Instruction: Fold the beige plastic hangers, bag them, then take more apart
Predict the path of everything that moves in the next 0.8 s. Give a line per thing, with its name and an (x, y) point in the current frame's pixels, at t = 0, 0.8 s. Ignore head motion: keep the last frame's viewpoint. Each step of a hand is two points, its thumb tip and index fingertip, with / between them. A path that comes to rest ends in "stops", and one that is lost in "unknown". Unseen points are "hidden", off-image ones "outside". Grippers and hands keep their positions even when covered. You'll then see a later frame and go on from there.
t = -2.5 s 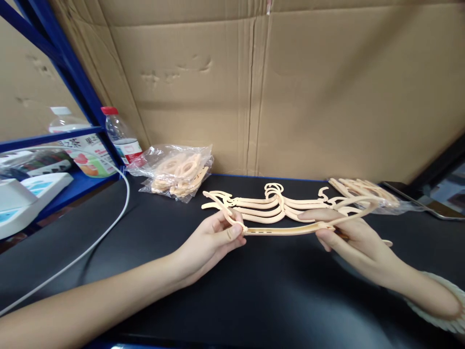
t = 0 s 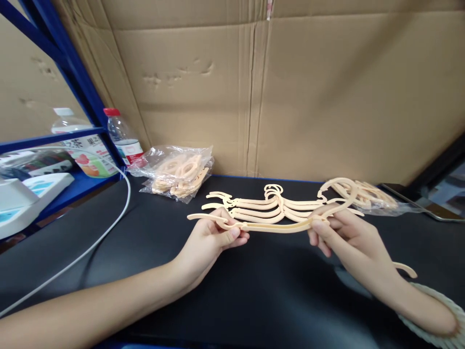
beige folding plastic hanger: (309, 224) (293, 212)
left hand: (249, 228)/(235, 230) (259, 280)/(275, 257)
right hand: (313, 221)/(314, 231) (291, 215)/(298, 222)

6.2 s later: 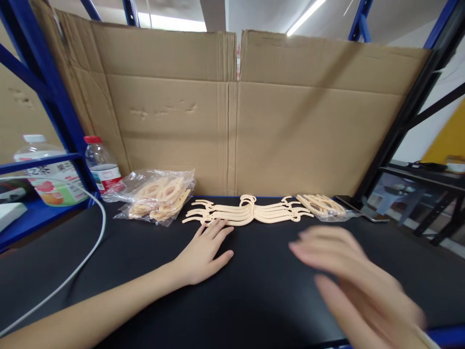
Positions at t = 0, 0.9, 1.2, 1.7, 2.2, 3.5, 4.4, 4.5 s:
left hand: (231, 252)/(234, 231) (234, 251)/(236, 229) (234, 252)/(237, 230) (233, 249)/(236, 229) (226, 248)/(238, 242) (230, 259)/(244, 252) stops
right hand: (296, 264)/(283, 244) (266, 221)/(266, 204) unknown

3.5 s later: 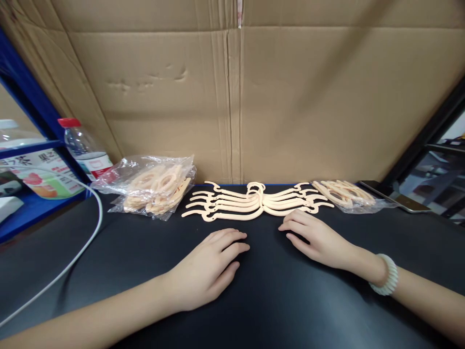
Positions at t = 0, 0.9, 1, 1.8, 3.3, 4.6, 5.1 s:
beige folding plastic hanger: (261, 210) (261, 210) (261, 210) (279, 196) (261, 200) (259, 247) (258, 269)
left hand: (235, 263)/(252, 253) (234, 262)/(252, 251) (234, 262)/(252, 251) (234, 264)/(251, 246) (220, 213)/(221, 225) (228, 217)/(220, 207) (248, 239)/(241, 234)
right hand: (291, 234)/(280, 234) (296, 222)/(287, 214) (295, 223)/(286, 215) (303, 211)/(300, 209) (310, 207)/(306, 203) (298, 224)/(288, 214) (279, 260)/(273, 261)

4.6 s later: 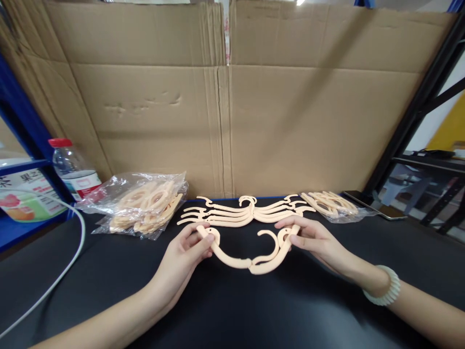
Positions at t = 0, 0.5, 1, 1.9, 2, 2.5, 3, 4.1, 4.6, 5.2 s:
beige folding plastic hanger: (251, 264) (250, 287) (252, 278) (249, 280) (250, 283) (247, 279) (248, 278) (243, 267) (242, 265) (238, 262)
left hand: (219, 234)/(212, 224) (238, 255)/(233, 251) (239, 260)/(235, 247) (239, 256)/(235, 250) (241, 260)/(236, 253) (235, 257)/(233, 244) (237, 281)/(246, 256) (237, 296)/(240, 267) (234, 294)/(237, 271) (232, 287)/(233, 266)
right hand: (287, 237)/(278, 229) (269, 276)/(263, 278) (269, 282)/(248, 258) (270, 307)/(250, 280) (269, 313)/(247, 281) (268, 314)/(244, 265) (272, 300)/(252, 253) (276, 305)/(250, 267) (277, 309)/(249, 269) (276, 310)/(250, 271)

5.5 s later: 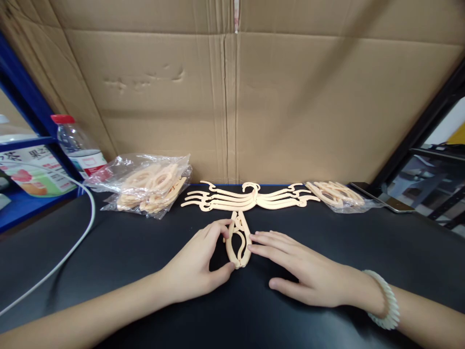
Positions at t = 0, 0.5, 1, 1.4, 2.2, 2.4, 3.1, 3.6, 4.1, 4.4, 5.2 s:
beige folding plastic hanger: (256, 204) (256, 204) (256, 204) (256, 204) (256, 204) (256, 204) (256, 192) (255, 195) (252, 196) stops
left hand: (233, 261)/(233, 245) (226, 237)/(228, 225) (217, 240)/(224, 242) (220, 241)/(226, 242) (220, 238)/(226, 234) (220, 237)/(226, 234) (216, 232)/(220, 226) (214, 223)/(206, 196) (216, 220)/(221, 213) (218, 220)/(220, 221) (218, 219)/(217, 230)
right hand: (274, 286)/(249, 251) (273, 274)/(251, 246) (273, 275)/(250, 247) (273, 273)/(250, 247) (293, 212)/(284, 204) (292, 212)/(284, 206) (295, 204)/(295, 203) (295, 210)/(287, 205) (293, 211)/(286, 206) (300, 208)/(296, 205) (296, 209)/(291, 200)

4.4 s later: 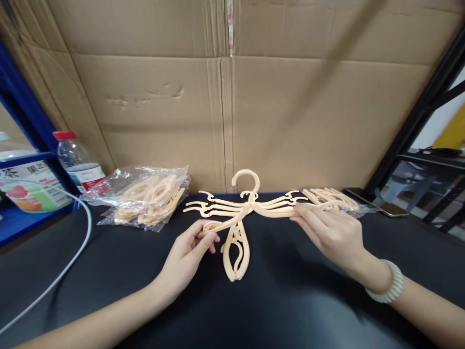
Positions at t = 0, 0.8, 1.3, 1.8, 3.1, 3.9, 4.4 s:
beige folding plastic hanger: (251, 207) (250, 210) (261, 255) (253, 281) (254, 279) (264, 255) (258, 257)
left hand: (218, 232)/(220, 232) (218, 230)/(217, 242) (225, 235)/(216, 250) (240, 254)/(228, 268) (244, 264)/(234, 265) (238, 299)/(254, 269) (234, 292)/(251, 264)
right hand: (297, 217)/(293, 214) (293, 217)/(288, 209) (295, 219)/(293, 208) (284, 297)/(258, 272) (285, 314)/(257, 279) (274, 261)/(260, 250) (273, 275)/(256, 254)

